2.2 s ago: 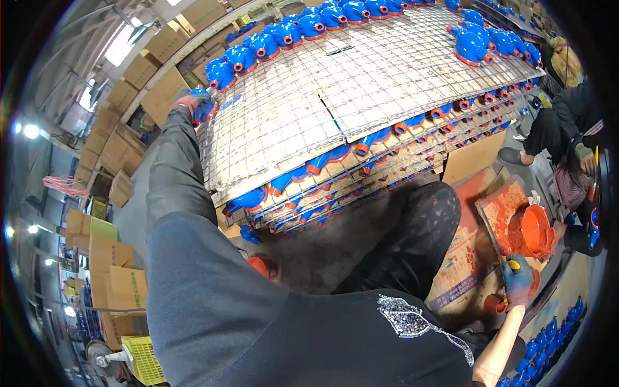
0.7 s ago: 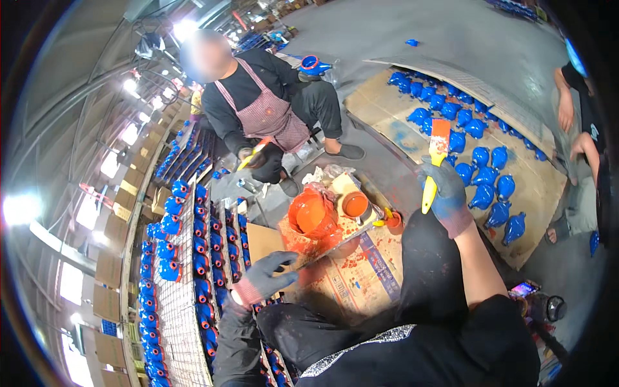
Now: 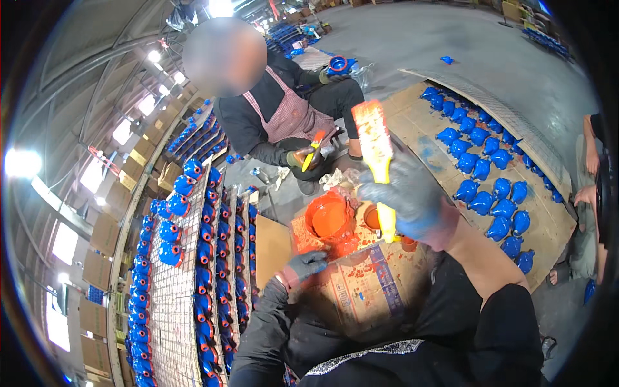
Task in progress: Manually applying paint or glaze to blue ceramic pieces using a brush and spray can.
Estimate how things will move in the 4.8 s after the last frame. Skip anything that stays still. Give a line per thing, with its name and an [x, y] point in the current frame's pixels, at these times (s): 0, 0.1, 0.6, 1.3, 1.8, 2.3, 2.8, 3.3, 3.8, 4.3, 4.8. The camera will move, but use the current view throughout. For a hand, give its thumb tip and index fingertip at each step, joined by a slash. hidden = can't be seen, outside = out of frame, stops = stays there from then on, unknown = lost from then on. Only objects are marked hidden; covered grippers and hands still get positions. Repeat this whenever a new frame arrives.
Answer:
yellow-handled paintbrush: [379, 166] [366, 176] [349, 225] [348, 231] [353, 230] [354, 226] [479, 181] [528, 266] [524, 279] [543, 269] [511, 194]
blue spouted ceramic piece: [524, 261] [524, 261] [524, 261] [524, 261] [524, 261] [524, 261] [524, 261] [524, 261] [524, 260] [522, 265] [465, 210]
left hand: [321, 269]/[324, 258] [325, 278]/[329, 268] [334, 287]/[330, 278] [351, 303]/[349, 293] [354, 302]/[351, 292] [351, 304]/[351, 296] [352, 301]/[352, 290] [349, 304]/[351, 293] [351, 302]/[352, 293] [358, 301]/[356, 292] [369, 268]/[367, 252]
right hand: [378, 202]/[372, 196] [368, 208]/[357, 202] [358, 247]/[347, 242] [354, 250]/[344, 247] [357, 246]/[347, 244] [361, 243]/[351, 241] [469, 192]/[466, 184] [519, 259]/[524, 256] [515, 270]/[522, 270] [535, 262]/[539, 258] [495, 208]/[498, 195]

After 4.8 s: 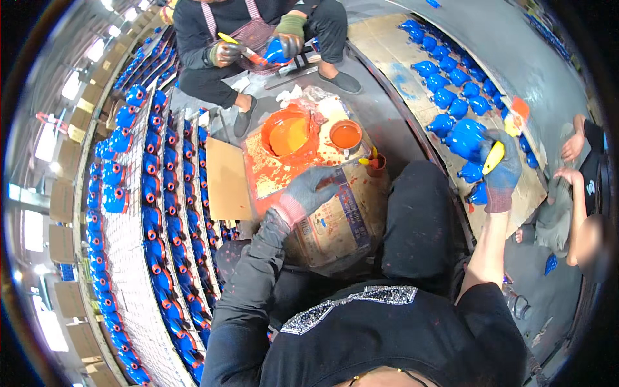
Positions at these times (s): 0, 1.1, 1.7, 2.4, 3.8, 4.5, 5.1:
yellow-handled paintbrush: [504, 138] [290, 126] [288, 108] [294, 88] [290, 86] [302, 97] [299, 104]
blue spouted ceramic piece: [468, 139] [199, 155] [218, 148] [241, 142] [239, 158] [239, 165] [218, 179]
left hand: [338, 194]/[334, 175] [192, 157]/[185, 141] [206, 149]/[221, 133] [283, 151]/[252, 124] [228, 147]/[246, 133] [274, 154]/[268, 139] [228, 166]/[261, 145]
right hand: [485, 147]/[490, 135] [285, 136]/[285, 128] [288, 119]/[283, 111] [287, 100]/[285, 77] [297, 92]/[294, 75] [300, 105]/[296, 89] [308, 114]/[306, 98]

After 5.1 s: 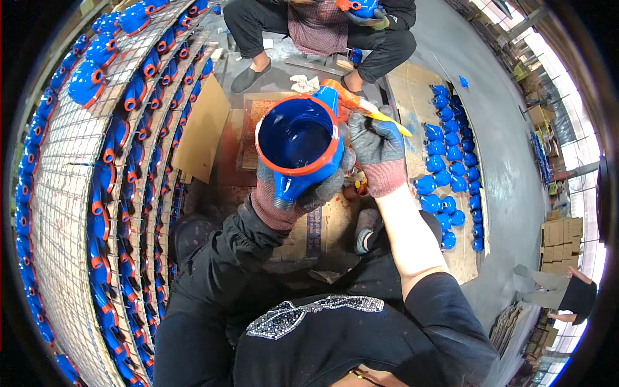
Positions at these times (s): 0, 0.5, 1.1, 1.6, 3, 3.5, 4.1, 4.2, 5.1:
yellow-handled paintbrush: [372, 111] [389, 93] [373, 111] [396, 116] [389, 103] [387, 119] [397, 160] [398, 143] [329, 235]
blue spouted ceramic piece: [299, 140] [291, 105] [318, 138] [320, 140] [308, 139] [308, 130] [285, 113] [288, 111] [242, 112]
left hand: [289, 126]/[329, 127] [255, 90]/[305, 81] [322, 159]/[312, 120] [334, 146]/[321, 117] [265, 111]/[315, 106] [268, 105]/[311, 99] [248, 106]/[283, 85] [250, 92]/[297, 92] [198, 105]/[241, 85]
right hand: [374, 126]/[382, 112] [398, 108]/[402, 94] [365, 119]/[366, 105] [390, 122]/[396, 106] [396, 113]/[398, 94] [391, 136]/[406, 123] [385, 170]/[403, 166] [391, 157]/[409, 145] [333, 245]/[321, 237]

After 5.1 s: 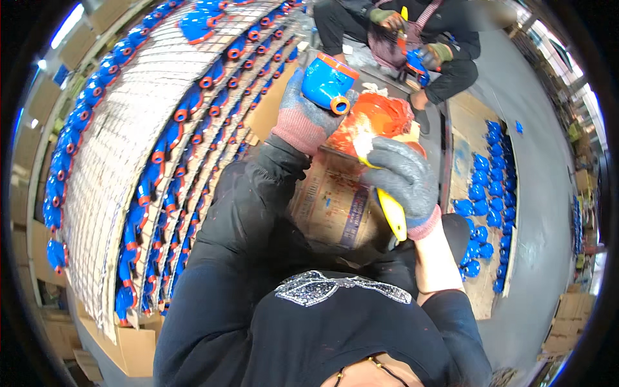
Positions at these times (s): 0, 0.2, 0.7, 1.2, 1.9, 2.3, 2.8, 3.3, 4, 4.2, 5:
yellow-handled paintbrush: [377, 179] [386, 182] [383, 170] [378, 161] [411, 156] [486, 233] [447, 279] [444, 293] [505, 163] [456, 99] [376, 116]
blue spouted ceramic piece: [328, 83] [266, 67] [63, 183] [54, 213] hidden hidden hidden hidden hidden hidden hidden
blue spouted ceramic piece: [471, 268] [471, 268] [471, 268] [471, 268] [471, 268] [471, 268] [467, 271] [456, 280] [532, 136] [451, 99] [335, 53]
left hand: [297, 67]/[330, 65] [230, 53]/[270, 41] [61, 185]/[57, 170] [69, 216]/[57, 214] [73, 141]/[73, 130] [262, 112]/[277, 87] [344, 139]/[357, 129] [372, 164]/[379, 153] [429, 167]/[444, 133] [415, 132]/[429, 121] [309, 31]/[348, 33]
right hand: [378, 191]/[371, 177] [382, 187]/[380, 177] [381, 170]/[379, 163] [387, 163]/[377, 156] [412, 161]/[411, 145] [476, 233]/[490, 223] [445, 268]/[450, 272] [440, 285]/[446, 285] [484, 168]/[491, 160] [437, 105]/[443, 96] [370, 124]/[370, 117]

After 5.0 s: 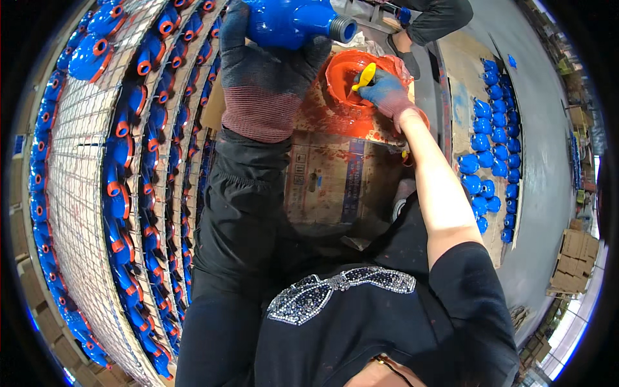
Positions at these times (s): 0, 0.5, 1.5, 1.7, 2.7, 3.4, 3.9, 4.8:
yellow-handled paintbrush: [364, 79] [464, 64] [491, 96] [465, 82] [473, 81] [473, 83] [440, 79] [455, 83]
blue spouted ceramic piece: [290, 19] [366, 37] [379, 56] [379, 69] [410, 99] [424, 128] [410, 95] [410, 105]
left hand: [228, 1]/outside [386, 69]/[353, 32] [384, 62]/[368, 38] [331, 43]/[367, 43] [385, 117]/[378, 65] [385, 77]/[408, 76] [345, 64]/[392, 56] [382, 120]/[383, 74]
right hand: [357, 92]/[356, 81] [449, 70]/[457, 56] [478, 99]/[495, 83] [473, 108]/[490, 92] [461, 82]/[472, 69] [483, 105]/[489, 85] [434, 87]/[439, 76] [442, 88]/[444, 74]

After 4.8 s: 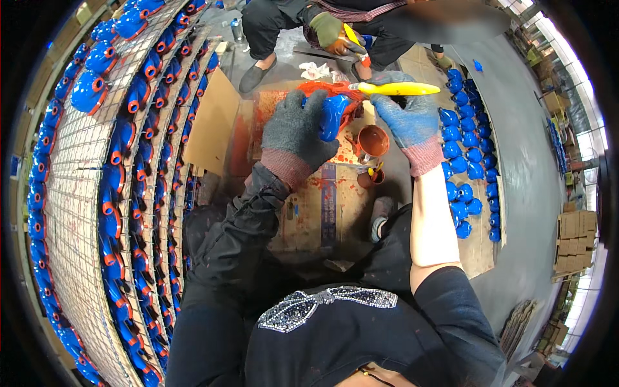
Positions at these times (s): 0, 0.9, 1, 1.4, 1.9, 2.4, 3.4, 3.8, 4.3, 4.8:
yellow-handled paintbrush: [387, 89] [381, 91] [379, 90] [400, 78] [414, 83] [391, 97] [371, 92] [372, 102] [364, 113] [387, 128]
blue spouted ceramic piece: [331, 114] [315, 120] [316, 122] [336, 130] [342, 124] [311, 122] [50, 277] [54, 302] [57, 315] hidden
left hand: [330, 138]/[323, 96] [274, 100]/[318, 92] [274, 99]/[321, 92] [322, 106]/[344, 100] [321, 98]/[346, 96] [266, 102]/[316, 98] [45, 283]/[37, 266] [70, 308]/[60, 299] [56, 300]/[50, 309] [65, 226]/[55, 200]
right hand: [376, 97]/[376, 83] [381, 103]/[387, 85] [376, 101]/[378, 81] [400, 86]/[406, 67] [416, 89]/[418, 73] [389, 104]/[385, 93] [370, 96]/[367, 89] [374, 108]/[369, 98] [369, 118]/[362, 108] [383, 137]/[385, 119]

